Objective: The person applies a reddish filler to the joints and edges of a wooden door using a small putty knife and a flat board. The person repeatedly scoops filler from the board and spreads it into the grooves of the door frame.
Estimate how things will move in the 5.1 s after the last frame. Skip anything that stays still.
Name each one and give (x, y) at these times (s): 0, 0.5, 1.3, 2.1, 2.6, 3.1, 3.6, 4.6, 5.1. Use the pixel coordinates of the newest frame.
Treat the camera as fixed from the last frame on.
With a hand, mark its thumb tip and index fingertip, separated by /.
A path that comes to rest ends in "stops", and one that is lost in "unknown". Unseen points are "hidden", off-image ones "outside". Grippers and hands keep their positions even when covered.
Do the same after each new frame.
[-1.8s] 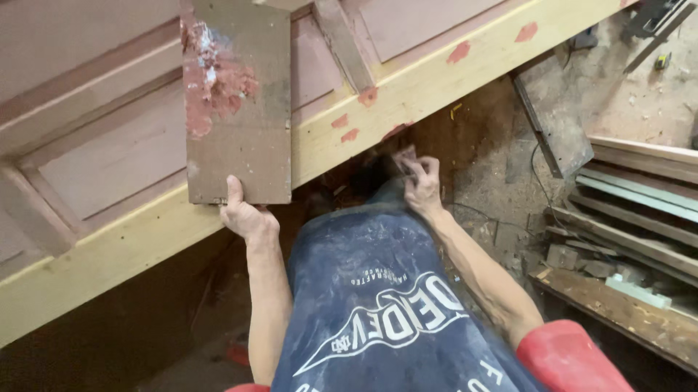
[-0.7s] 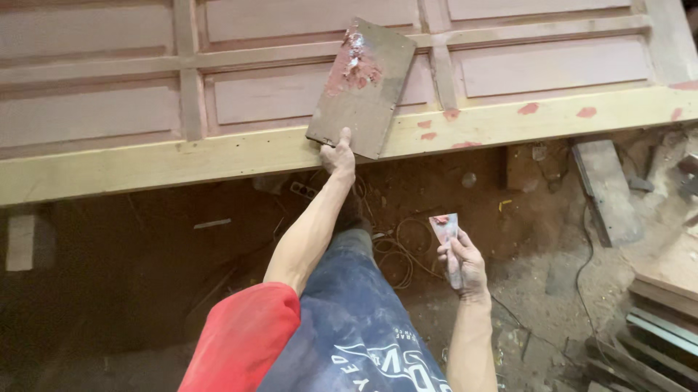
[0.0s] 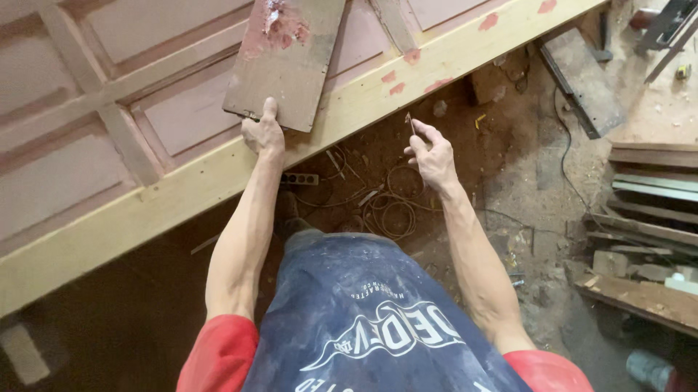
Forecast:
flat brown board with reddish filler: (288, 49) (284, 41) (283, 46) (265, 37) (279, 37) (280, 46) (278, 49) (274, 61) (275, 58)
small putty knife: (413, 131) (378, 107) (361, 99) outside (315, 10) (363, 89) (362, 99) (317, 117) (340, 101)
right hand: (414, 138)/(415, 122) (372, 124)/(374, 113) (363, 101)/(359, 94) outside (327, 25)/(316, 18) (364, 100)/(361, 83) (357, 95)/(359, 96) (321, 127)/(319, 111) (342, 120)/(322, 108)

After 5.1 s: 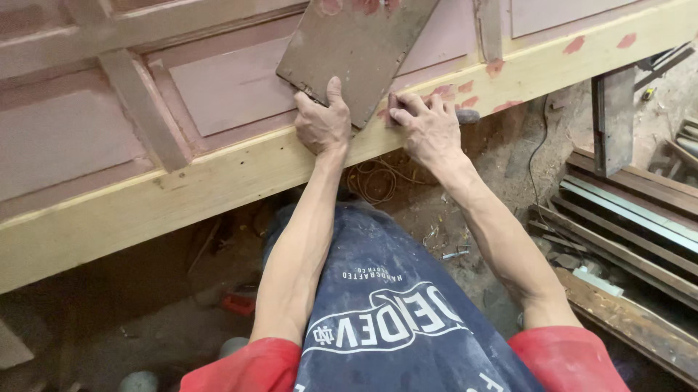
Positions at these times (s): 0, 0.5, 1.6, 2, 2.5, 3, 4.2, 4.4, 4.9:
flat brown board with reddish filler: (358, 38) (366, 23) (371, 6) (370, 7) (369, 6) (370, 2) (257, 112) (246, 114) (243, 109)
small putty knife: (420, 111) (480, 102) (414, 118) (479, 119) (472, 122) (459, 135) (401, 168) (364, 153) (348, 152)
left hand: (338, 79)/(312, 95) (337, 78)/(313, 96) (336, 79)/(307, 102) (335, 77)/(306, 103) (333, 77)/(304, 99) (334, 76)/(307, 100) (220, 174)/(207, 170) (208, 177)/(196, 174) (209, 177)/(201, 176)
right hand: (416, 133)/(396, 113) (459, 113)/(449, 101) (422, 104)/(422, 107) (472, 109)/(463, 118) (466, 135)/(469, 117) (470, 111)/(464, 113) (406, 178)/(400, 158) (365, 167)/(364, 149) (347, 147)/(340, 154)

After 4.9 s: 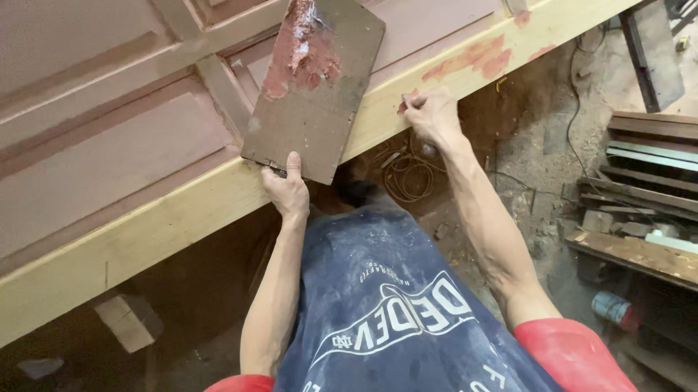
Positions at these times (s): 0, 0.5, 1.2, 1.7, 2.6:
flat brown board with reddish filler: (314, 85) (314, 80) (199, 136) (205, 146) (205, 148)
small putty knife: (410, 107) (403, 122) (359, 130) (349, 140) (315, 161)
left hand: (292, 149)/(282, 153) (297, 150)/(283, 154) (206, 206)/(188, 202) (209, 213)/(195, 213) (208, 212)/(196, 213)
right hand: (409, 101)/(402, 111) (405, 119)/(404, 116) (363, 142)/(355, 122) (353, 141)/(347, 131) (318, 167)/(311, 150)

